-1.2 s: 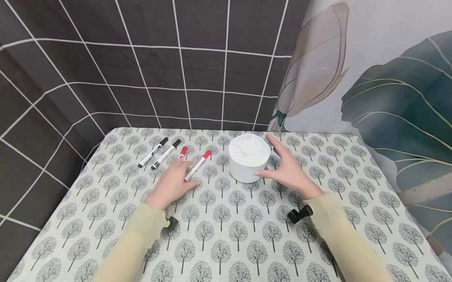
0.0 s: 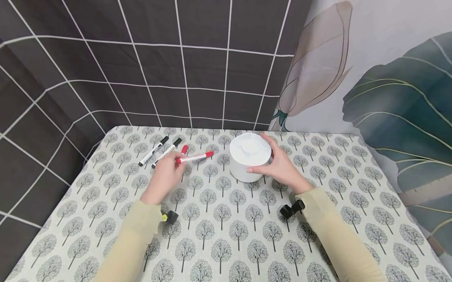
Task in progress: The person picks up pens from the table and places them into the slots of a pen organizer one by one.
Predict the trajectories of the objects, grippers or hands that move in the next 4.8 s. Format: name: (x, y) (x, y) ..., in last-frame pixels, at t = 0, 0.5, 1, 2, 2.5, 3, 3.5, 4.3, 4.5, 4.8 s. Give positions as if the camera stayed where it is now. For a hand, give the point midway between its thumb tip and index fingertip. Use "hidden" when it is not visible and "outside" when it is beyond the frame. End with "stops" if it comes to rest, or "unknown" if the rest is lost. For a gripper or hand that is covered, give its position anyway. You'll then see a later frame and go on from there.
red-capped white marker: (196, 157) (195, 142) (206, 125) (233, 147) stops
red-capped white marker: (184, 151) (184, 151) (184, 151) (184, 151) (184, 151) (184, 151) (184, 151) (177, 158) (178, 157) (181, 150)
left hand: (187, 160) (188, 134) (195, 115) (223, 131) (188, 139) (179, 159) (178, 171) (172, 167) (171, 162) (170, 154)

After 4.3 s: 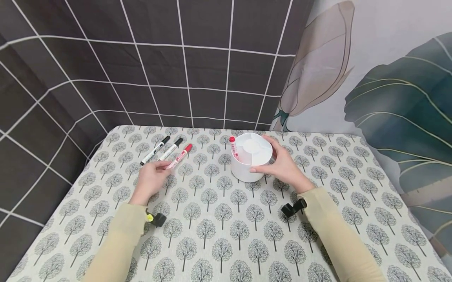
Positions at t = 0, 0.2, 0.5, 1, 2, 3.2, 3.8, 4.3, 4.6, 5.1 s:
red-capped white marker: (179, 157) (180, 156) (183, 150) (180, 146) (207, 145) (248, 132) stops
left hand: (174, 167) (172, 162) (172, 154) (167, 144) (196, 137) (228, 142) (185, 140) (171, 142) (166, 144) (165, 157)

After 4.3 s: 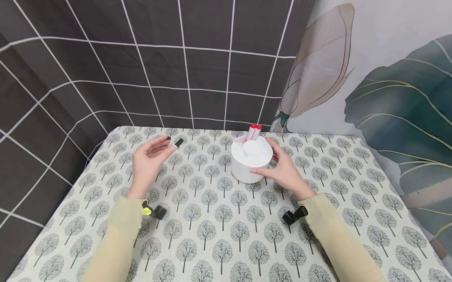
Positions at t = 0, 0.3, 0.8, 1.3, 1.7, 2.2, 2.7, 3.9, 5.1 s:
black-capped white marker: (177, 144) (177, 144) (177, 144) (167, 153) (167, 152) (170, 145) (179, 141) (215, 130) (235, 145)
left hand: (172, 143) (166, 145) (165, 158) (162, 162) (161, 160) (162, 153) (171, 144) (207, 119) (221, 125)

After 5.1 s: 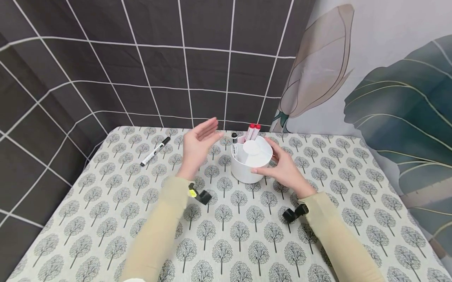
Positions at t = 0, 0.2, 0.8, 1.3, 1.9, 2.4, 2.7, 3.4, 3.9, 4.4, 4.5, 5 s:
black-capped white marker: (155, 151) (155, 151) (155, 151) (155, 151) (155, 151) (153, 151) (150, 150) (144, 145) (144, 141) (152, 135) (156, 135) (175, 134)
left hand: (221, 125) (207, 123) (169, 132) (154, 142) (151, 155) (149, 156) (145, 154) (138, 145) (139, 137) (147, 130) (149, 129) (165, 126)

